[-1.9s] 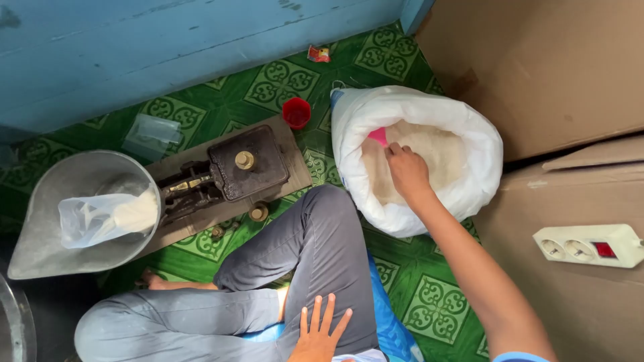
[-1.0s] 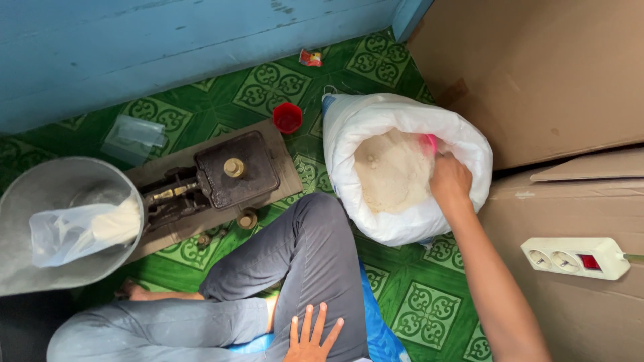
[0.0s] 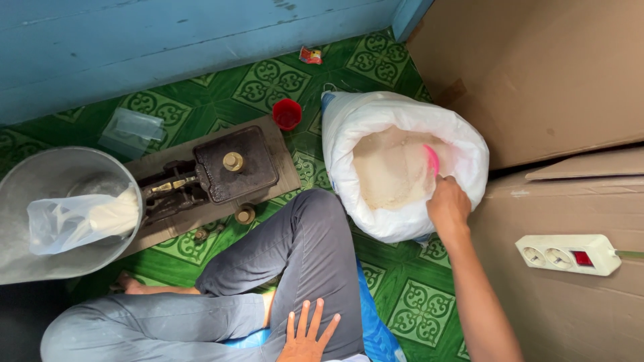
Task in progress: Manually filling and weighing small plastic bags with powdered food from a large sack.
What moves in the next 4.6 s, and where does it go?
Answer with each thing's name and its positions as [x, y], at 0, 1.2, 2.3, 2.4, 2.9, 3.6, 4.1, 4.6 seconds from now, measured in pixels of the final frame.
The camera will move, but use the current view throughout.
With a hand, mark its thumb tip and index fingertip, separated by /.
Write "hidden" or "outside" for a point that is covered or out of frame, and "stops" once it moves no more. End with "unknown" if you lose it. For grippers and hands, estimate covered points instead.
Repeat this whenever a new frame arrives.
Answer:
pink plastic spoon: [434, 164] [390, 178] [404, 184] [402, 185] [420, 192] [284, 233] [57, 281] outside
left hand: [313, 336]/[339, 315] [343, 355]/[338, 315] [314, 339]/[337, 317] [316, 341]/[337, 319] [333, 348]/[337, 320] outside/[300, 335] outside/[103, 345] outside
right hand: [442, 197]/[439, 183] [393, 212]/[394, 195] [420, 219]/[411, 205] [420, 221]/[409, 207] [428, 226]/[433, 211] [326, 278]/[328, 244] [102, 315]/[98, 277] outside/[24, 261]

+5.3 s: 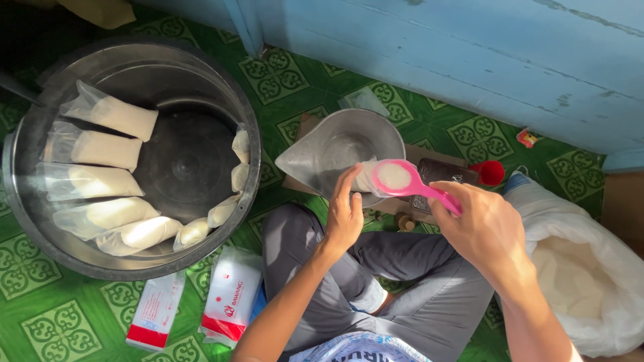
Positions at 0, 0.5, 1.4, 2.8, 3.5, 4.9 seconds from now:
pink plastic spoon: [411, 184] [400, 180] [429, 189] [609, 325] [594, 307] [628, 325]
left hand: [358, 197]/[360, 168] [370, 195]/[369, 161] [366, 206]/[365, 169] [447, 354]/[441, 358] stops
right hand: [439, 203]/[437, 186] [416, 200]/[413, 183] [460, 218]/[450, 202] [601, 355]/[606, 339] [583, 336]/[589, 315] [631, 360]/[633, 352]

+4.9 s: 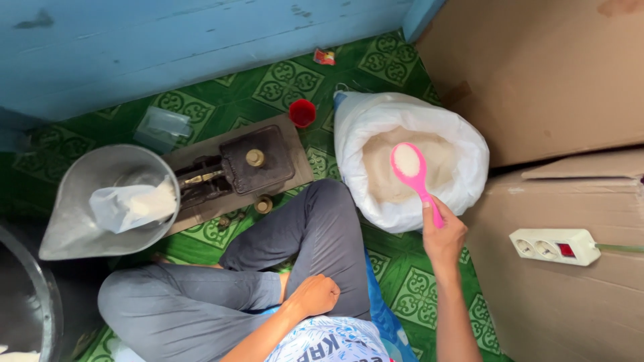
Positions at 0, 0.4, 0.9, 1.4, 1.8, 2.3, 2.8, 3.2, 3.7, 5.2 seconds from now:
pink plastic spoon: [415, 178] [360, 177] [183, 208] [120, 203] [100, 206] [79, 215] [89, 219] [91, 221] [68, 228] [111, 204]
clear plastic bag of powder: [134, 204] [134, 204] [134, 204] [134, 204] [127, 208] [123, 210] [124, 203] [147, 192] [146, 194] [136, 206]
left hand: [329, 296]/[328, 303] [307, 307]/[307, 314] [176, 303]/[188, 301] [83, 274]/[67, 247] [71, 270]/[64, 233] [65, 269]/[64, 226] [52, 267]/[65, 218] [88, 216]/[83, 205] [91, 210]/[87, 204] [119, 293]/[114, 256]
right hand: [427, 206]/[432, 197] [386, 207]/[391, 192] [216, 229]/[217, 203] [154, 214]/[148, 188] [128, 212]/[125, 189] [106, 218]/[100, 201] [123, 226]/[120, 222] [118, 221]/[128, 218] [97, 228]/[110, 225] [167, 226]/[132, 208]

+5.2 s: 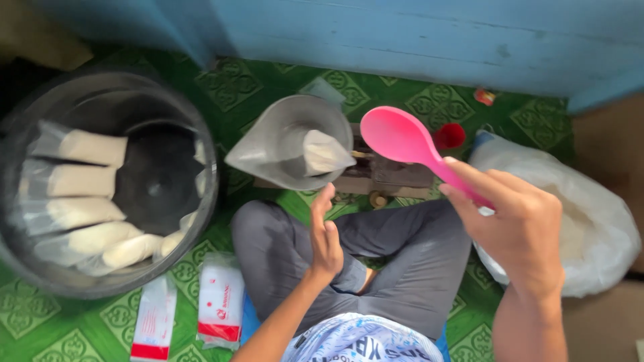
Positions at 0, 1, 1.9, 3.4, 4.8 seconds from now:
pink plastic spoon: [419, 151] [572, 256] [585, 259] [583, 244] [380, 153]
left hand: [332, 221]/[329, 189] [391, 291]/[377, 272] [393, 293]/[376, 272] [392, 290]/[377, 271] [331, 179]/[330, 173]
right hand: [452, 189]/[452, 163] [560, 287]/[569, 272] [576, 284]/[585, 273] [599, 280]/[606, 272] [417, 174]/[414, 150]

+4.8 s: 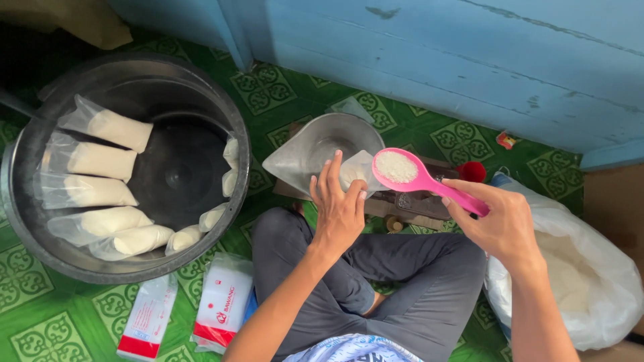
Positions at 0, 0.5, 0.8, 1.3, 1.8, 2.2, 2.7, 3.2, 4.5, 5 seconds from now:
pink plastic spoon: [419, 178] [404, 175] [397, 173] [393, 169] [376, 174] [448, 180] [603, 262] [581, 316] [585, 304] [599, 311]
left hand: [363, 195]/[362, 189] [362, 196]/[361, 186] [360, 194]/[359, 185] [361, 191]/[362, 187] [362, 186]/[362, 186] [364, 204]/[360, 187] [380, 304]/[386, 270] stops
right hand: [453, 204]/[453, 180] [438, 194]/[432, 172] [433, 191]/[426, 170] [424, 188]/[418, 168] [402, 196]/[404, 191] [484, 212]/[479, 198] [606, 299]/[620, 290] [574, 342]/[579, 333] [588, 341]/[576, 327] [597, 343]/[603, 336]

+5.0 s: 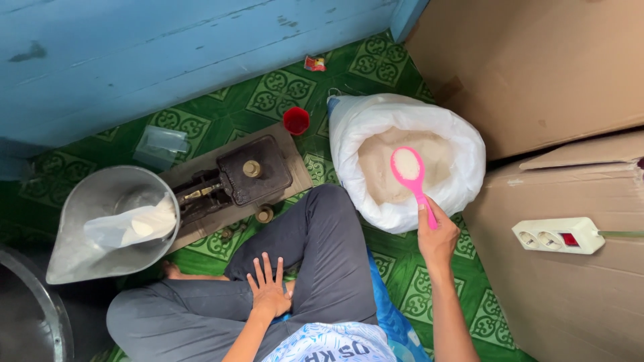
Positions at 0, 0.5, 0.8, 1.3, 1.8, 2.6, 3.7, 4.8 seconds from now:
pink plastic spoon: [413, 180] [341, 184] [248, 196] [129, 220] [109, 218] [92, 233] [66, 250] [206, 201]
clear plastic bag of powder: [132, 224] [132, 224] [132, 224] [132, 224] [132, 222] [128, 224] [107, 233] [137, 224]
left hand: [288, 291]/[276, 259] [287, 294]/[276, 260] [273, 298]/[268, 275] [114, 287]/[102, 279] [110, 253]/[107, 250] [108, 254]/[106, 251] [63, 264]/[66, 259] [96, 234]/[93, 228]
right hand: [422, 209]/[428, 197] [366, 212]/[373, 196] [281, 220]/[282, 200] [164, 235]/[161, 208] [143, 227]/[135, 202] [127, 236]/[112, 217] [106, 263]/[92, 248] [231, 224]/[235, 201]

